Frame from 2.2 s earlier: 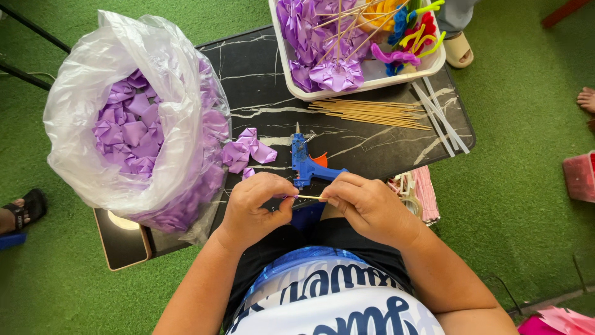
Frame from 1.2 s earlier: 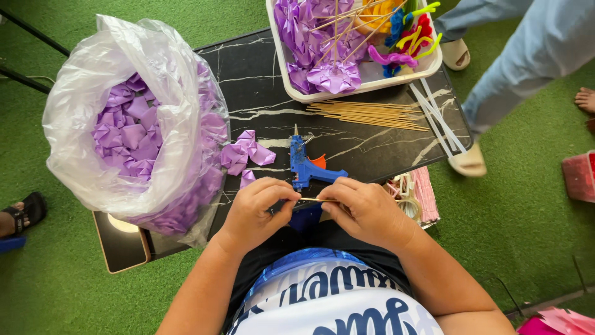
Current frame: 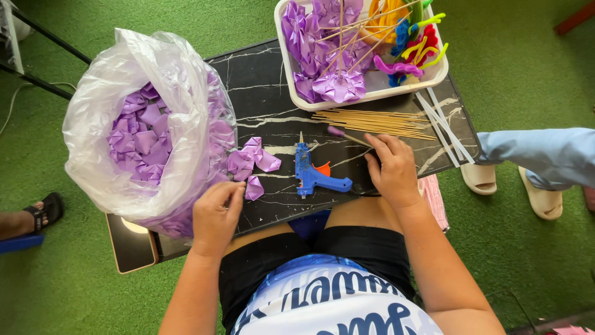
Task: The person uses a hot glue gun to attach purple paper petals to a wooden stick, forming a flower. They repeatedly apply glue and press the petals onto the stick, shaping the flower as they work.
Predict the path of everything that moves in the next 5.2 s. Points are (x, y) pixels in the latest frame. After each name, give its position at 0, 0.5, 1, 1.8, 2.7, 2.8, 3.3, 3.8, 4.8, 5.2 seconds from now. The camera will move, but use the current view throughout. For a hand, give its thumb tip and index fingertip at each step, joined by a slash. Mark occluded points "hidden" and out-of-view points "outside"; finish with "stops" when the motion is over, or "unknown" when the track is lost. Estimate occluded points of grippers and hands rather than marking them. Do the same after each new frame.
blue hot glue gun: (309, 173) (305, 172) (326, 180) (346, 179) (321, 193) (320, 195) (320, 200) (314, 205) (320, 199) (326, 192)
wooden stick with purple flower bud: (361, 142) (374, 145) stops
folded purple petal: (254, 188) (252, 186) (239, 186) (248, 202) (262, 181) (262, 180) (263, 187) (261, 187) (266, 188) (268, 190)
left hand: (241, 186)/(244, 190) (258, 193)/(255, 189) (248, 184)/(254, 182) (243, 192)/(262, 184) (266, 180)/(269, 163) (267, 180)/(266, 159) (273, 187)/(276, 168) (271, 186)/(266, 159) (274, 188)/(261, 157) (275, 190)/(264, 160)
right hand: (366, 154)/(368, 136) (315, 190)/(318, 166) (340, 193)/(337, 169) (348, 191)/(345, 180) (327, 209)/(320, 176) (327, 210)/(320, 178) (328, 212)/(319, 188) (323, 214)/(316, 200) (329, 204)/(325, 193) (333, 200)/(330, 187)

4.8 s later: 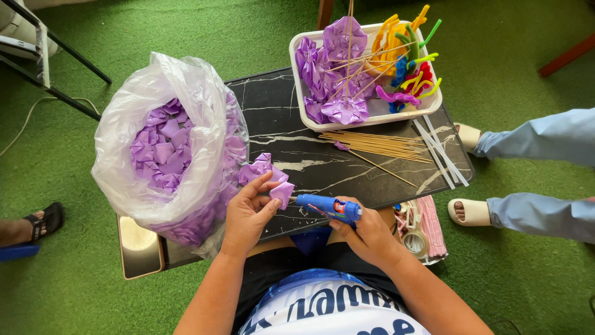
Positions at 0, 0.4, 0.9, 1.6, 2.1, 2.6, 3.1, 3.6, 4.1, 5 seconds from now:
blue hot glue gun: (328, 207) (334, 202) (327, 211) (311, 179) stops
wooden stick with purple flower bud: (375, 165) (375, 165) (375, 165) (375, 165) (369, 162) (332, 201) (323, 205) stops
folded purple petal: (282, 194) (283, 195) (284, 196) (260, 193) (266, 190) (283, 189) (292, 193) (292, 196) (293, 196) (293, 190)
left hand: (282, 201)/(271, 172) (283, 202)/(274, 174) (284, 203)/(274, 174) (262, 201)/(255, 175) (264, 201)/(256, 175) (286, 199)/(275, 173) (294, 203)/(283, 178) (299, 206)/(287, 177) (294, 208)/(285, 179) (301, 200)/(284, 167)
right hand: (335, 216)/(331, 205) (338, 212)/(336, 200) (332, 218)/(330, 206) (324, 189)/(316, 166) (370, 173)/(375, 162) (341, 207)/(338, 202) (335, 207)/(329, 204) (332, 205)/(326, 202) (332, 205)/(328, 203) (334, 207)/(330, 206)

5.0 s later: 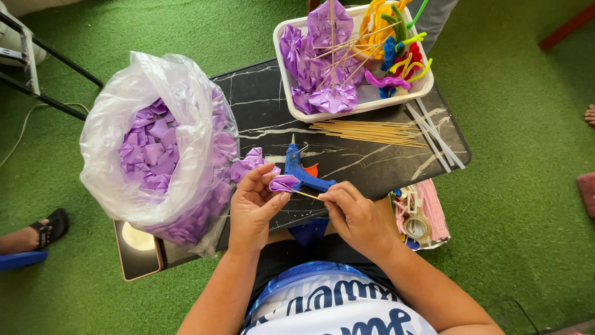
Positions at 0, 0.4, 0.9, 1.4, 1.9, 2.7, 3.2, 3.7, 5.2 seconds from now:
folded purple petal: (284, 184) (282, 184) (281, 184) (282, 191) (284, 189) (281, 193) (282, 204) (288, 208) (282, 207)
left hand: (292, 195)/(273, 162) (290, 195)/(266, 163) (288, 194)/(267, 165) (288, 199)/(282, 172) (293, 204)/(278, 166) (291, 203)/(287, 173) (289, 212)/(292, 201) (292, 217)/(295, 211) (289, 211)/(292, 205)
right hand: (326, 200)/(322, 199) (327, 202)/(322, 201) (327, 206)/(322, 205) (329, 208)/(324, 203) (336, 204)/(329, 205) (333, 200)/(323, 196) (333, 198)/(327, 198) (341, 202)/(333, 202) (339, 207)/(327, 203)

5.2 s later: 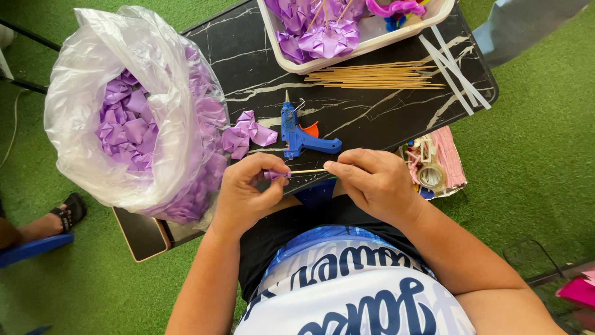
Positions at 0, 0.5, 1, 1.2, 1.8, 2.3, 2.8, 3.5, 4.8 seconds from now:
wooden stick with purple flower bud: (316, 170) (317, 172) (317, 175) (319, 174) (322, 176) (319, 183) (316, 175) (314, 177) (369, 113)
folded purple petal: (276, 175) (274, 177) (279, 181) (281, 182) (284, 184) (284, 196) (280, 184) (272, 186) (326, 100)
left hand: (284, 179)/(287, 171) (288, 177)/(290, 173) (288, 180)/(292, 183) (295, 186)/(294, 175) (302, 197)/(293, 166) (290, 192)/(293, 195) (291, 190)/(286, 171) (287, 187)/(287, 181) (228, 144)/(229, 138)
right hand: (340, 169)/(325, 166) (339, 170)/(328, 171) (335, 168)/(324, 174) (336, 168)/(327, 172) (337, 170)/(328, 174) (334, 178)/(328, 181) (336, 170)/(327, 171) (335, 171)/(322, 171) (304, 156)/(302, 127)

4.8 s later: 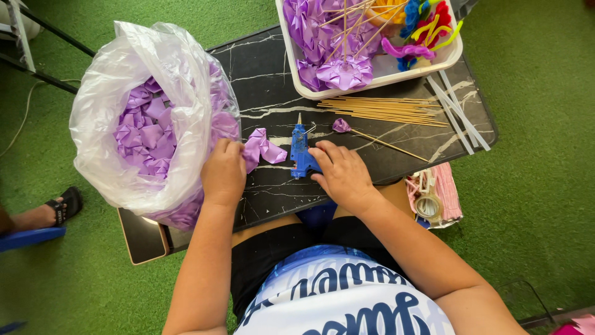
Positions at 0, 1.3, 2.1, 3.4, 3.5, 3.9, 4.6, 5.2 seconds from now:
blue hot glue gun: (301, 154) (332, 180) (317, 191) (319, 179) (320, 177) (323, 172) (296, 155) (296, 155)
wooden stick with purple flower bud: (380, 141) (380, 141) (380, 141) (380, 141) (380, 141) (380, 141) (380, 141) (342, 175)
folded purple petal: (340, 126) (340, 126) (340, 126) (340, 126) (340, 126) (340, 126) (340, 126) (320, 170)
folded purple petal: (247, 156) (270, 178) (275, 178) (273, 181) (274, 181) (275, 182) (253, 177) (296, 174)
left hand: (240, 156)/(241, 150) (269, 181)/(261, 167) (273, 187)/(273, 167) (276, 188)/(276, 168) (276, 189)/(276, 168) (276, 190)/(275, 169) (248, 182)/(247, 166) (294, 183)/(294, 162)
right hand: (312, 175)/(313, 147) (340, 192)/(335, 180) (329, 201)/(325, 197) (330, 189)/(331, 184) (333, 188)/(334, 183) (333, 180)/(334, 173) (344, 154)/(346, 134) (346, 180)/(349, 176)

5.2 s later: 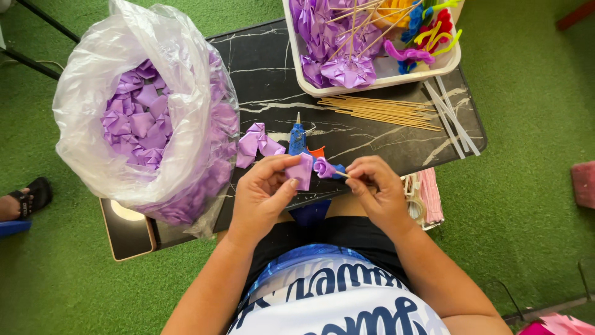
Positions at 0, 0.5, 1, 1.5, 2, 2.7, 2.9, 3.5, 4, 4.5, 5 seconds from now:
wooden stick with purple flower bud: (346, 175) (335, 186) (333, 182) (332, 178) (327, 181) (329, 186) (330, 188) (329, 187) (330, 187) (326, 190) (326, 193)
folded purple petal: (324, 168) (311, 185) (308, 180) hidden hidden hidden hidden hidden hidden hidden hidden
folded purple petal: (299, 171) (306, 173) (309, 176) (306, 173) (297, 173) (293, 186) (294, 190) (293, 187) (295, 186) (291, 188) (293, 196)
left hand: (297, 180)/(297, 159) (306, 190)/(298, 153) (305, 190)/(297, 153) (307, 195)/(299, 149) (305, 180)/(293, 149) (300, 195)/(304, 181) (302, 196)/(303, 187) (299, 187)/(294, 183) (296, 186)/(298, 171) (298, 193)/(302, 178) (305, 212)/(305, 186)
right hand: (349, 180)/(351, 176) (339, 188)/(343, 184) (338, 183)/(341, 181) (338, 181)/(340, 180) (334, 182)/(334, 180) (341, 183)/(337, 183) (340, 185)/(337, 185) (344, 186)/(336, 186) (344, 185)/(336, 185) (343, 183)/(335, 181) (334, 190)/(334, 191)

